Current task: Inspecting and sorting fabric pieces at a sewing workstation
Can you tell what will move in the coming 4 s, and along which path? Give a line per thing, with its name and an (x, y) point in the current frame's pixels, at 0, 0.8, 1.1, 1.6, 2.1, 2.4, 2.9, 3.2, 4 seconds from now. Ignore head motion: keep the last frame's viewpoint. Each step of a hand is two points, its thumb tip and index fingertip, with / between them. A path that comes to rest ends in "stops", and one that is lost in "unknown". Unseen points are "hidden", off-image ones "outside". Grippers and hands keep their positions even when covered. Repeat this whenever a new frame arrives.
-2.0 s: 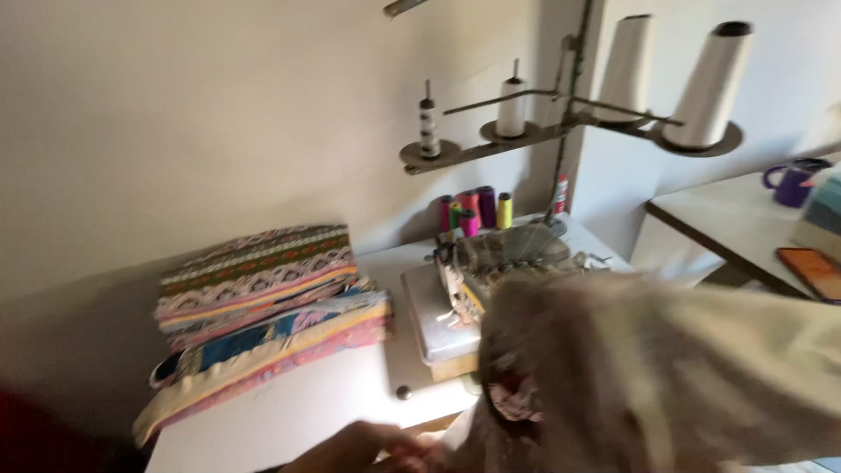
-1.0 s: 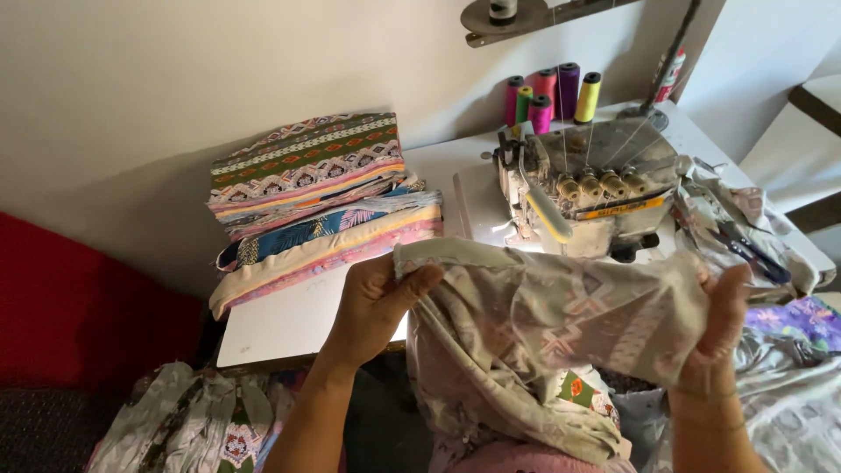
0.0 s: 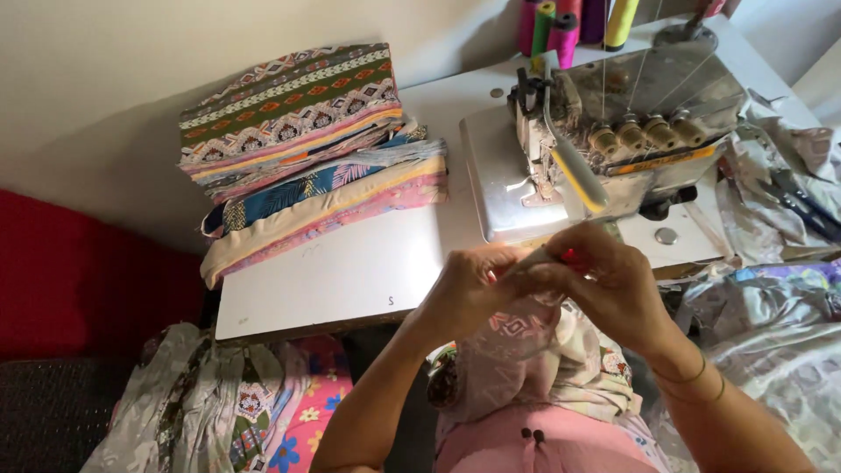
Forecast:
pale green patterned garment: (532, 342) (528, 320) (520, 319) (509, 314) (510, 313) (513, 306) (509, 305) (523, 314) (498, 315)
left hand: (547, 287)/(544, 273) (523, 271)/(554, 239) (533, 259)/(544, 252) (517, 245)/(525, 220) (517, 265)/(529, 239) (507, 247)/(512, 235) (493, 217)/(501, 212) (502, 286)/(508, 286) (509, 252)/(516, 245)
right hand: (534, 274)/(545, 251) (551, 256)/(541, 258) (546, 255)/(537, 234) (546, 257)/(550, 250) (560, 251)/(549, 251) (548, 241)/(538, 243) (538, 252)/(540, 251) (548, 227)/(546, 239) (517, 241)/(506, 245)

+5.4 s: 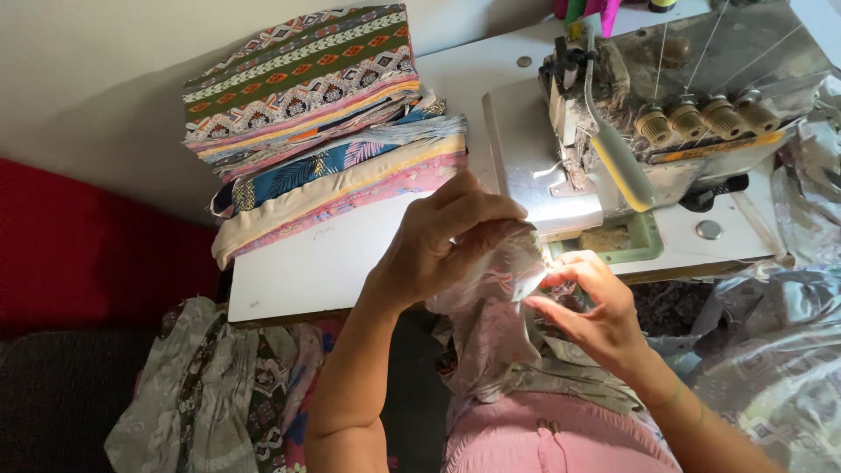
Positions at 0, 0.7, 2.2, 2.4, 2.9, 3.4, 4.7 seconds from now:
pale green patterned garment: (513, 328) (509, 311) (539, 312) (535, 312) (533, 296) (542, 277) (526, 266)
left hand: (513, 225)/(520, 214) (495, 188)/(497, 178) (539, 216)/(543, 207) (547, 223)/(557, 208) (556, 200)/(558, 175) (532, 193)/(548, 152) (431, 349)/(432, 342)
right hand: (533, 299)/(545, 284) (566, 297)/(574, 283) (576, 286)/(567, 217) (577, 283)/(569, 202) (583, 255)/(593, 181) (601, 256)/(622, 218) (592, 275)/(613, 267)

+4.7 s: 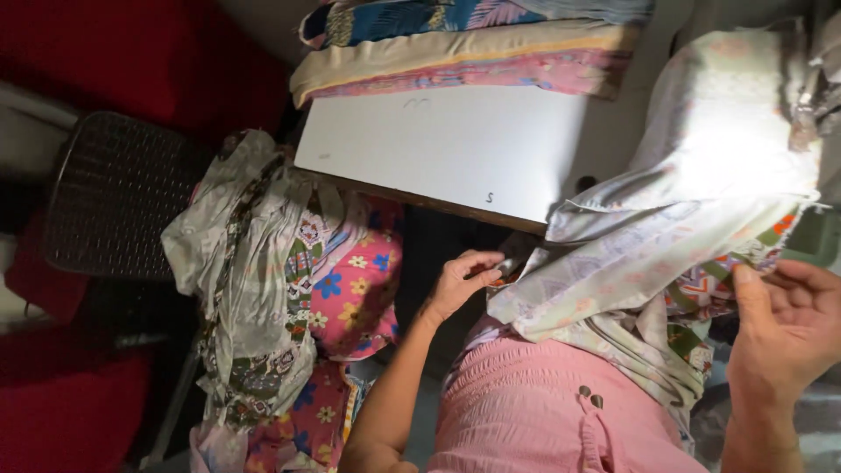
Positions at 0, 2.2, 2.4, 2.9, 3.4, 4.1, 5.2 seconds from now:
pale green patterned garment: (657, 223) (535, 217) (533, 228) (565, 177) (547, 175) (560, 195) (568, 115)
left hand: (495, 269)/(497, 262) (237, 235)/(143, 75) (262, 226)/(161, 76) outside outside (228, 56)/(212, 44) outside
right hand: (749, 265)/(788, 266) (709, 272)/(703, 259) (717, 254)/(735, 255) (738, 281)/(727, 294) (731, 262)/(726, 270) (792, 315)/(796, 324) (786, 243)/(794, 267)

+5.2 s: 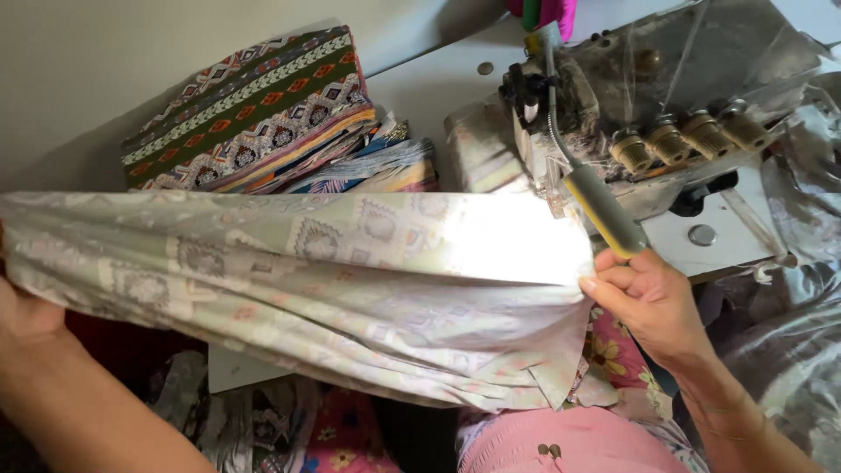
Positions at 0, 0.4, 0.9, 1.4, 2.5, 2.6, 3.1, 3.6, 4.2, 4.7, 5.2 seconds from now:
pale green patterned garment: (368, 282) (401, 271) (414, 275) (419, 281) (418, 293) (410, 292) (418, 297) (422, 297) (413, 273) (412, 269) (415, 265)
left hand: outside/(17, 175) (135, 149)/(114, 122) (446, 344)/(439, 343) (566, 411)/(568, 408) (584, 464)/(595, 454) (543, 440)/(542, 429) (375, 387)/(376, 385) (299, 393)/(278, 365) (295, 341)/(268, 318) (287, 324)/(260, 302) (281, 323)/(255, 299)
right hand: (587, 283)/(602, 299) (572, 310)/(575, 299) (575, 373)/(575, 360) (585, 399)/(576, 392) (590, 438)/(586, 429) (583, 437)/(582, 431) (597, 446)/(583, 421) (590, 420)/(580, 411) (567, 343)/(562, 323) (576, 347)/(570, 332) (582, 371)/(578, 344)

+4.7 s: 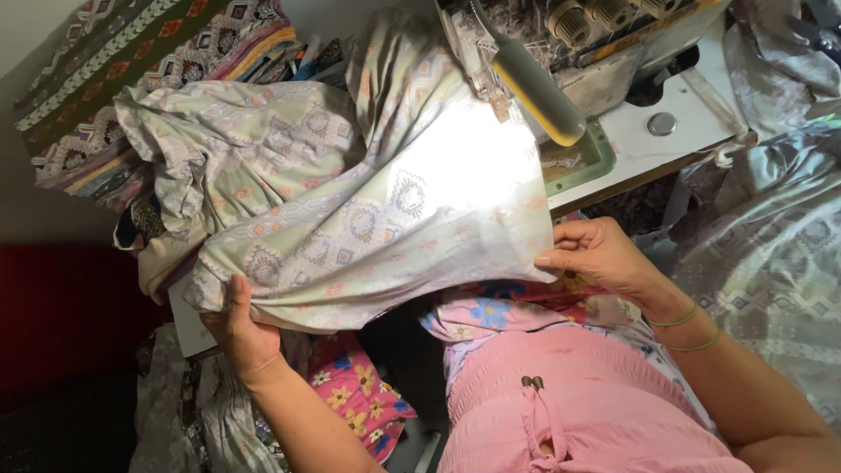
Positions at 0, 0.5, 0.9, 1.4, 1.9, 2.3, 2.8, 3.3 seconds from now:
pale green patterned garment: (361, 204) (359, 197) (335, 178) (293, 184) (283, 174) (272, 170) (252, 207) (245, 236)
left hand: (235, 280)/(201, 261) (222, 278)/(188, 257) (190, 216)/(162, 206) (416, 103)/(415, 104) (432, 29)/(419, 12) (328, 43)/(312, 57) (320, 107)/(317, 102) (297, 120)/(309, 118)
right hand: (543, 262)/(536, 247) (548, 283)/(543, 257) (537, 248)/(539, 223) (516, 197)/(538, 178) (526, 159)/(549, 155) (710, 109)/(712, 110) (832, 49)/(833, 45) outside

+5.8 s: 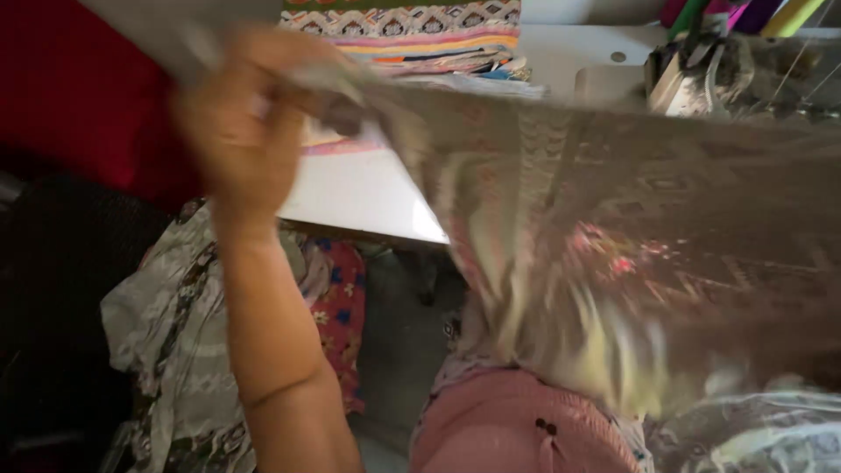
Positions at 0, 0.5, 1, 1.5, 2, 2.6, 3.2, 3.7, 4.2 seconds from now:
pale green patterned garment: (618, 236) (589, 427) (533, 376) (507, 320) (518, 320) (544, 303) (566, 310) (562, 296) (570, 298)
left hand: (317, 79)/(326, 62) outside/(371, 465) (449, 292)/(451, 307) (417, 282)/(406, 303) (462, 293)/(458, 279) (505, 270)/(504, 231) (547, 321)/(560, 315) (519, 264)/(523, 256) (552, 252)/(555, 236)

